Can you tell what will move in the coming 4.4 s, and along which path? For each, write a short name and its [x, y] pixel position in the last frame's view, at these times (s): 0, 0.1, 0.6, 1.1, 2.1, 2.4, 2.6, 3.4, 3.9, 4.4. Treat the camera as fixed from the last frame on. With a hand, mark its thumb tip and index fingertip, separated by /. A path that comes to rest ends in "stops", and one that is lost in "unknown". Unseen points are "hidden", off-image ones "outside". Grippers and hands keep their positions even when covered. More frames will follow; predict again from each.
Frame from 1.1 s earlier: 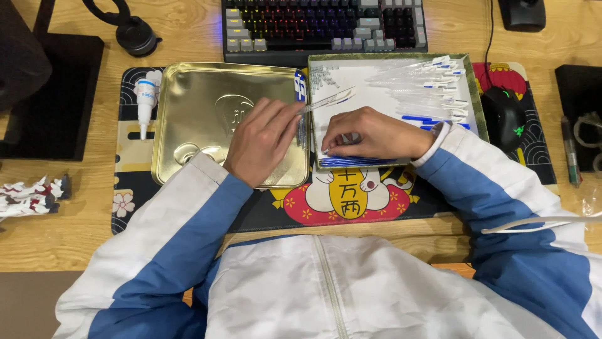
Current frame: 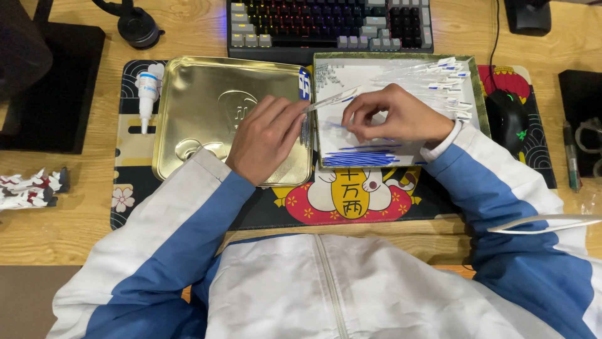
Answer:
clear pen barrel: [331, 100] [332, 100] [329, 93] [331, 93] [332, 95] [330, 95] [329, 94] [335, 102] [342, 109] [343, 107]
thin blue pen refill: [363, 133] [362, 127] [394, 84] [400, 58] [328, 96] [327, 96] [326, 96] [332, 103] [338, 110] [339, 109]
blue pen cap piece: hidden hidden hidden hidden hidden hidden hidden [431, 125] [393, 101] [394, 98]
left hand: [302, 116]/[307, 107] [303, 116]/[308, 106] [297, 112]/[304, 97] [295, 110]/[303, 98] [300, 117]/[306, 101] [302, 115]/[307, 99] [301, 115]/[306, 98] [305, 119]/[312, 103] [309, 124]/[319, 113] [310, 123]/[319, 112]
right hand: [351, 133]/[343, 125] [356, 128]/[348, 122] [378, 88]/[374, 81] [392, 60]/[375, 65] [410, 135]/[402, 125] [444, 158]/[429, 148] [450, 158]/[442, 154] [414, 134]/[399, 120] [375, 107]/[373, 101] [382, 104]/[379, 98]

